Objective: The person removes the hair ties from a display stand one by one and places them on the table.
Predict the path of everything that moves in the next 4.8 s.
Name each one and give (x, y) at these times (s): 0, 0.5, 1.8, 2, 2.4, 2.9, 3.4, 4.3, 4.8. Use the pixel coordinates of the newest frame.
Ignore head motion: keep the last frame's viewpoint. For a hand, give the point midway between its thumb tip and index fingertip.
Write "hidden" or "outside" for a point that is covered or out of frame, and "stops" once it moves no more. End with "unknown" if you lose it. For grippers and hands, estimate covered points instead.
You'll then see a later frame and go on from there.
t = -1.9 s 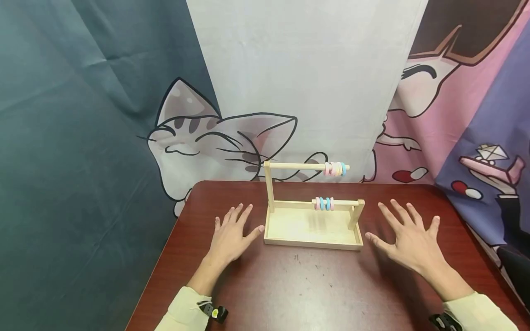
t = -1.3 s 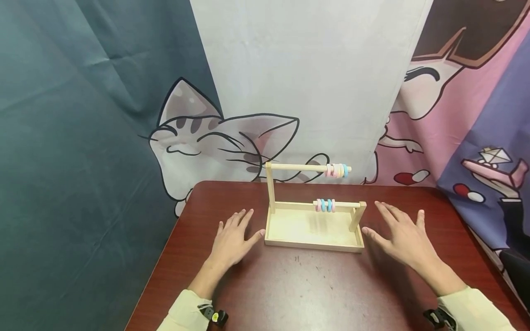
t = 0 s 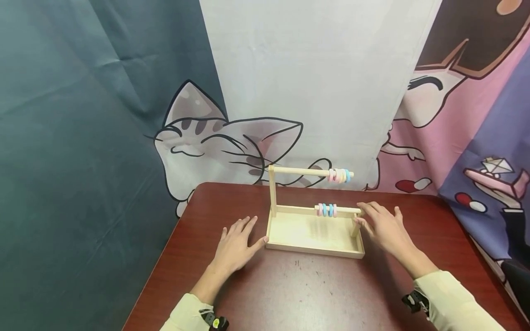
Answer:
left hand: (261, 229) (261, 231) (282, 224) (287, 224) (292, 218) (298, 215) (306, 213) (318, 211) (321, 209)

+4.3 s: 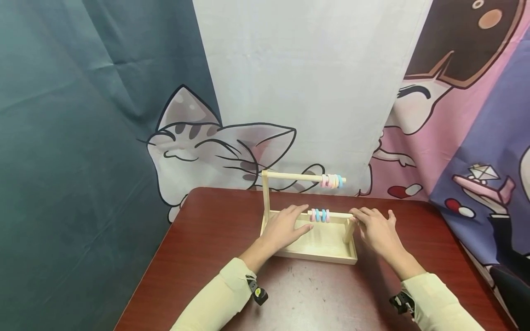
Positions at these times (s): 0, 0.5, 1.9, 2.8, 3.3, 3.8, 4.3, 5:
pink hair tie: (313, 215) (314, 215) (303, 214) (287, 223) (281, 234) (278, 249) (278, 267) (276, 275)
left hand: (310, 215) (314, 214) (304, 215) (288, 225) (282, 236) (279, 252) (277, 272) (276, 280)

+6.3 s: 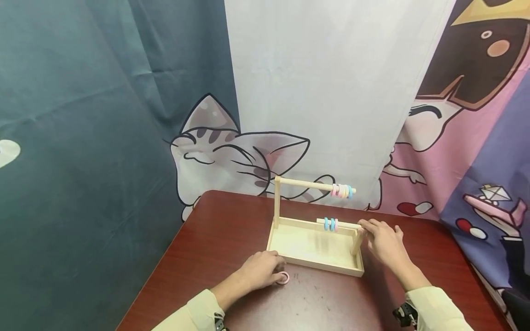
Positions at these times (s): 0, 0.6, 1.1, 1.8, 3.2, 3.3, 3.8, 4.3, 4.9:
left hand: (285, 276) (295, 255) (300, 242) (305, 234) (322, 223) (324, 223) (329, 224) (326, 224) (319, 225)

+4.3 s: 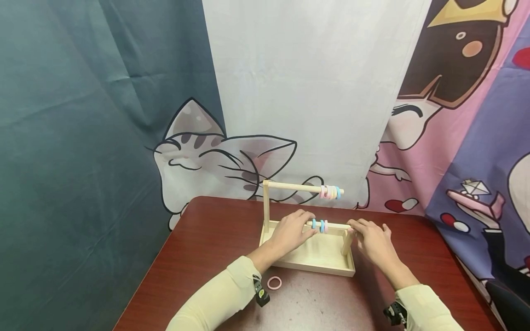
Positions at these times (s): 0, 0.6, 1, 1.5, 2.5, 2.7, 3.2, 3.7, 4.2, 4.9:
blue hair tie: (314, 224) (307, 224) (300, 226) (292, 236) (295, 261) (296, 265) (298, 275) (297, 281) (295, 284) (294, 286)
left hand: (316, 226) (309, 227) (302, 228) (296, 237) (298, 264) (299, 270) (298, 281) (298, 288) (296, 291) (296, 294)

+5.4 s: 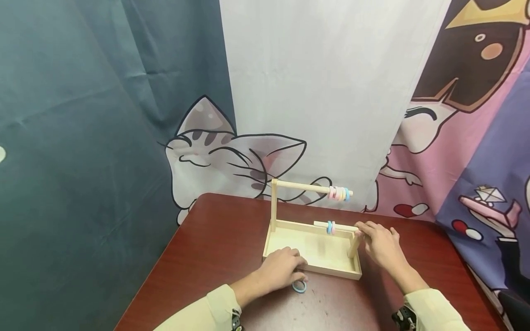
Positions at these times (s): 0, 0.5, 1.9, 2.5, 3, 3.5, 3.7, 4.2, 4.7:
left hand: (307, 275) (307, 245) (320, 226) (325, 227) (329, 227) (332, 227) (331, 229) (328, 227) (322, 227)

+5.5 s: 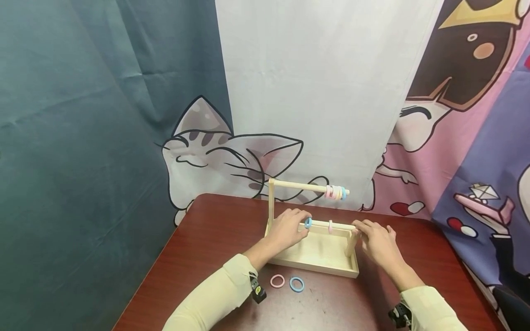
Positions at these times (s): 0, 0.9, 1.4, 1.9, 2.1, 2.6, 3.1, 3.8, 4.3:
blue hair tie: (308, 223) (299, 232) (300, 239) (305, 248) (305, 252) (309, 260) (312, 265) (315, 275) (314, 282)
left hand: (309, 226) (300, 233) (300, 241) (305, 253) (306, 256) (310, 263) (312, 270) (314, 281) (313, 289)

